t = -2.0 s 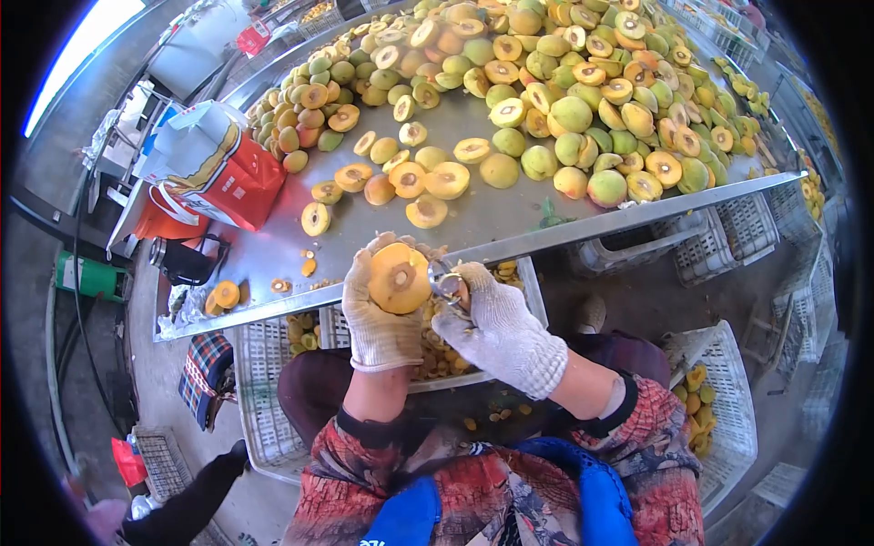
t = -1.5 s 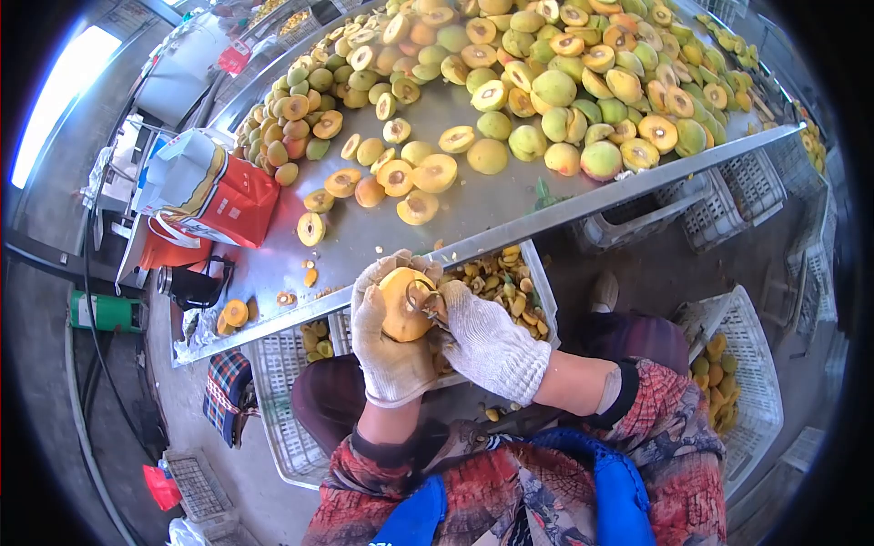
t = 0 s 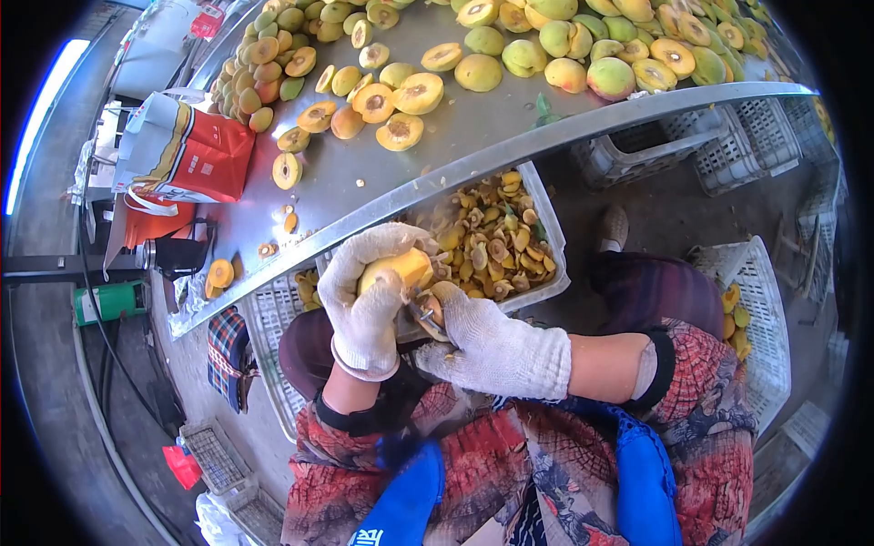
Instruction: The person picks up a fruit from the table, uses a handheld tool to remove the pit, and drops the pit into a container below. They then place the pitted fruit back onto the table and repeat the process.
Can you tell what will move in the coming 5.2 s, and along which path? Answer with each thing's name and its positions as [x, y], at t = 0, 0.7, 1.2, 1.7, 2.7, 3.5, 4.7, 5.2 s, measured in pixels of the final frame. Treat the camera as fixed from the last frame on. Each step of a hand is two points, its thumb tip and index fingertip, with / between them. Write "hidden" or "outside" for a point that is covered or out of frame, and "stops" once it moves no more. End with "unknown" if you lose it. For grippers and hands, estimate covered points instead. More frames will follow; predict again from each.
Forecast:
metal pitting tool: [426, 313] [432, 314] [435, 321] [439, 330] [436, 263] hidden [493, 156] [456, 231]
large orange peach half: [396, 274] [401, 274] [414, 273] [426, 279] [419, 237] hidden hidden hidden
small yellow peach half: [292, 139] [292, 139] [292, 139] [292, 139] [292, 139] [292, 139] [453, 204] [431, 213]
left hand: [392, 279]/[406, 242] [403, 278]/[405, 239] [415, 274]/[420, 240] [453, 297]/[455, 268] [389, 205]/[413, 197] [244, 233]/[225, 223] [428, 188]/[422, 174] [393, 199]/[417, 174]
right hand: [424, 356]/[429, 313] [428, 354]/[435, 315] [435, 355]/[436, 308] [425, 377]/[430, 352] [457, 277]/[454, 251] [462, 264]/[474, 247] [477, 196]/[492, 163] [469, 269]/[457, 230]

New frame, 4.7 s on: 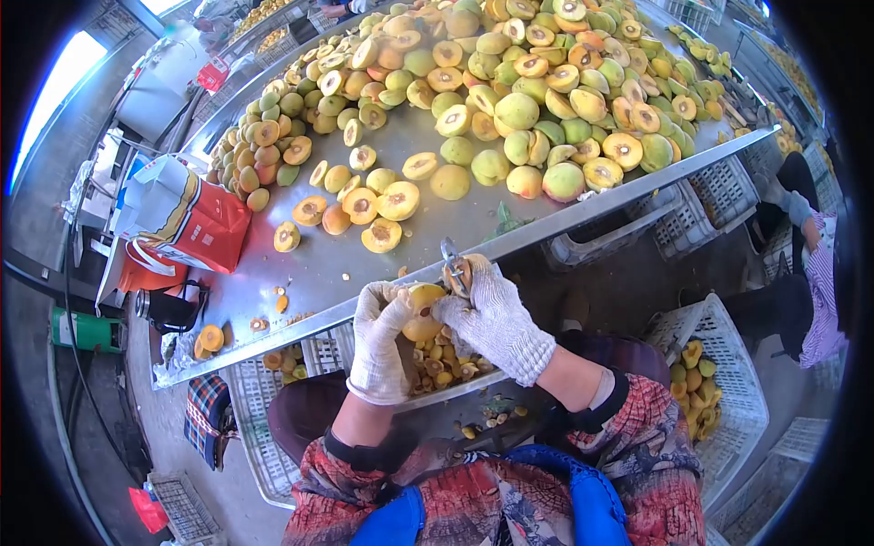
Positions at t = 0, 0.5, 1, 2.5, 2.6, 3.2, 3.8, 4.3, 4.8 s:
metal pitting tool: [455, 270] [426, 327] [418, 344] hidden hidden hidden hidden hidden hidden
small yellow peach half: [422, 311] [406, 318] [414, 333] hidden hidden hidden hidden hidden [425, 396]
left hand: [404, 298]/[400, 284] [378, 306]/[396, 285] [382, 310]/[402, 301] [411, 314]/[403, 298] [415, 319]/[407, 299] [420, 356]/[417, 334] [436, 380]/[446, 362] [437, 372]/[443, 355] [435, 372]/[436, 361]
right hand: [441, 302]/[454, 275] [435, 356]/[426, 325] [427, 367]/[428, 342] [434, 327]/[429, 316] [415, 351]/[418, 329] [409, 382]/[408, 357] [419, 385]/[418, 365] [419, 391]/[418, 375] [429, 464]/[426, 455]

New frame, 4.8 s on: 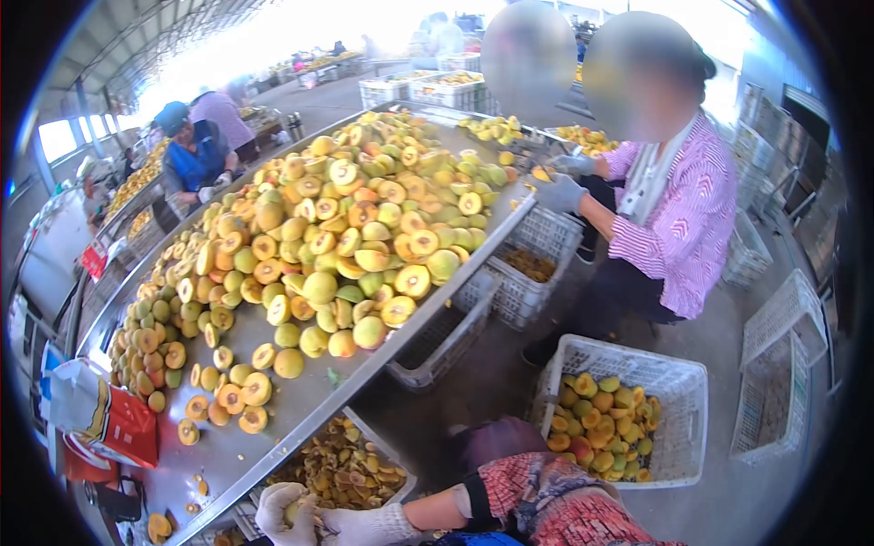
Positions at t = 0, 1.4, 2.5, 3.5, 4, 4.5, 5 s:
metal pitting tool: hidden [307, 506] [314, 499] [309, 487] [307, 481] [309, 470] [300, 467]
small yellow peach half: [292, 513] [284, 484] [292, 479] hidden hidden hidden hidden
yellow peach half: [253, 419] [253, 419] [253, 419] [253, 419] [253, 419] [263, 420] [267, 458]
left hand: [304, 501]/[299, 493] [299, 480]/[307, 477] [267, 467]/[293, 464] [206, 505]/[209, 508] [294, 484]/[289, 472] [266, 421]/[254, 406] [243, 446]/[255, 437]
right hand: outside [308, 530]/[307, 523] [323, 510]/[321, 496] [320, 480]/[303, 463] [321, 475]/[324, 469] [320, 476]/[319, 464] [311, 485]/[296, 461]

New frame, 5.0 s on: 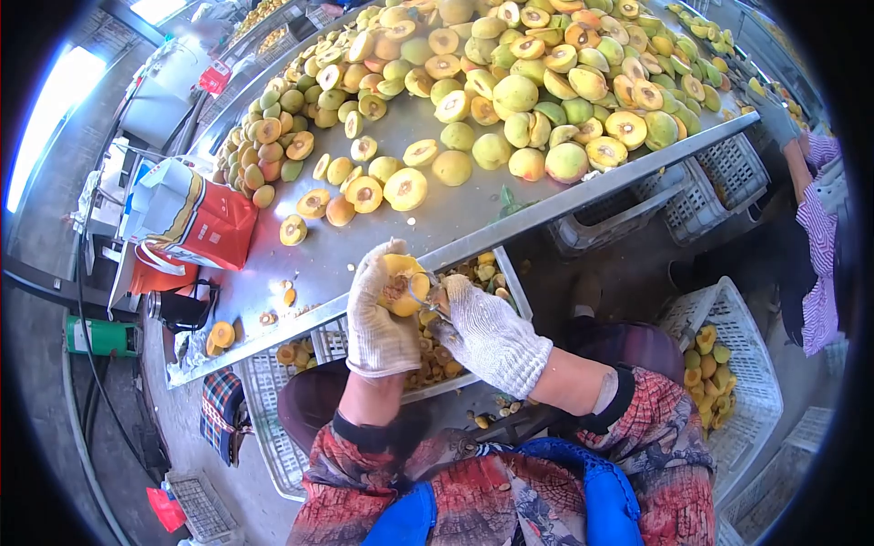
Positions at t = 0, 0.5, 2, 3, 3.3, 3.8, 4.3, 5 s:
metal pitting tool: [434, 303] [425, 313] [419, 361] [413, 359] [409, 365] [409, 372] [421, 337] [397, 323]
yellow peach half: [402, 284] [407, 305] [422, 336] [402, 330] [406, 337] [387, 328] hidden hidden
left hand: [371, 259]/[392, 250] [355, 282]/[401, 274] [422, 312]/[436, 320] [376, 296]/[411, 306] [393, 309]/[416, 319] [342, 292]/[391, 302] [264, 308]/[261, 304] [346, 212]/[341, 197]
right hand: [439, 331]/[432, 294] [435, 341]/[432, 316] [417, 390]/[423, 359] [411, 388]/[416, 362] [403, 405]/[402, 392] [410, 393]/[403, 371] [431, 342]/[446, 331] [408, 350]/[412, 326]

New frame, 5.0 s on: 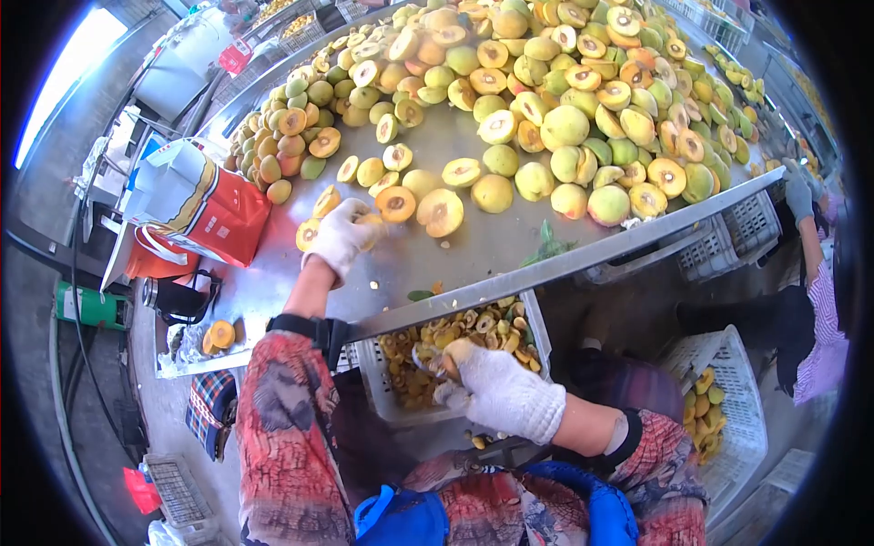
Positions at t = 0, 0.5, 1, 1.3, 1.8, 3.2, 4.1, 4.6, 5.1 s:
metal pitting tool: [434, 362] [430, 349] [434, 363] [436, 379] [433, 371] [436, 395] [444, 386] [443, 369] [456, 399]
orange blushed peach half: [366, 222] [409, 339] [426, 360] [433, 371] [435, 357] [431, 366] [452, 367] [445, 355] [456, 374]
left hand: [376, 227]/[370, 209] [362, 311]/[407, 302] [389, 338]/[424, 329] [411, 348]/[435, 340] [415, 336]/[429, 332] [447, 359]/[452, 349] [445, 359]/[455, 349] [432, 338]/[441, 335] [449, 356]/[461, 350]
right hand: [444, 391]/[449, 365] [439, 382]/[433, 347] [441, 393]/[436, 358] [439, 407]/[440, 375] [433, 400]/[434, 365] [427, 424]/[427, 405] [442, 413]/[443, 382] [457, 385]/[454, 366] [448, 435]/[442, 430]

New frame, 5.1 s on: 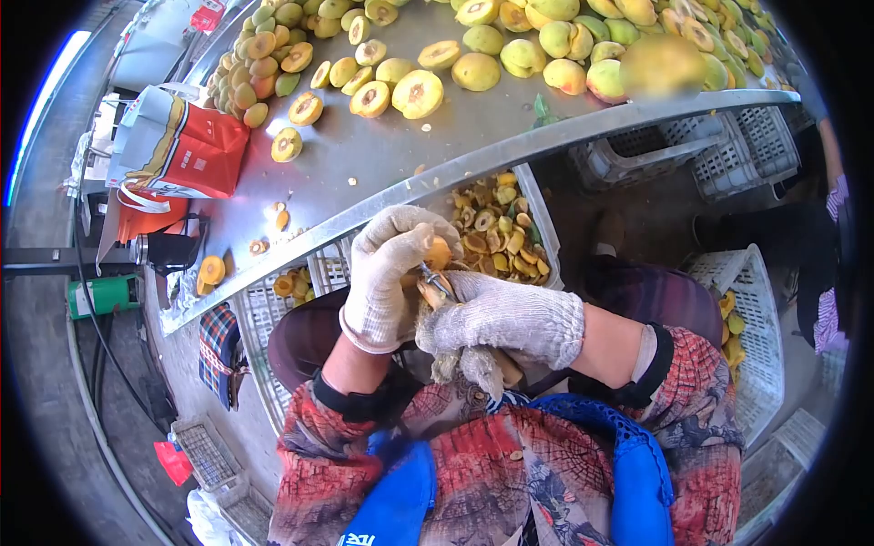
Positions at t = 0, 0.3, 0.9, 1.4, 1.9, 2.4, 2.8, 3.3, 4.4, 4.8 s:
metal pitting tool: [433, 288] [436, 290] [432, 266] hidden hidden hidden [436, 240] [418, 158] [428, 218] [440, 225]
orange blushed peach half: [433, 257] [429, 262] [422, 252] [407, 255] [362, 285] hidden hidden hidden hidden hidden
yellow-green peach half: [285, 145] [285, 145] [285, 145] [285, 145] [285, 145] [285, 145] [293, 147] [362, 189] [432, 247] [393, 217]
left hand: [419, 230]/[439, 228] [409, 244]/[432, 231] [397, 225]/[416, 221] [383, 217]/[401, 220] [358, 247]/[367, 248] [241, 199]/[225, 189] [303, 146]/[289, 137] [383, 192]/[377, 158] [421, 212]/[437, 219] [343, 193]/[387, 175]
right hand: [423, 335]/[420, 332] [428, 338]/[423, 329] [451, 288]/[448, 266] [449, 261]/[449, 250] [448, 249]/[445, 239] [467, 259]/[472, 249] [453, 249]/[454, 236] [409, 196]/[416, 161] [449, 242]/[430, 208] [457, 255]/[457, 222]

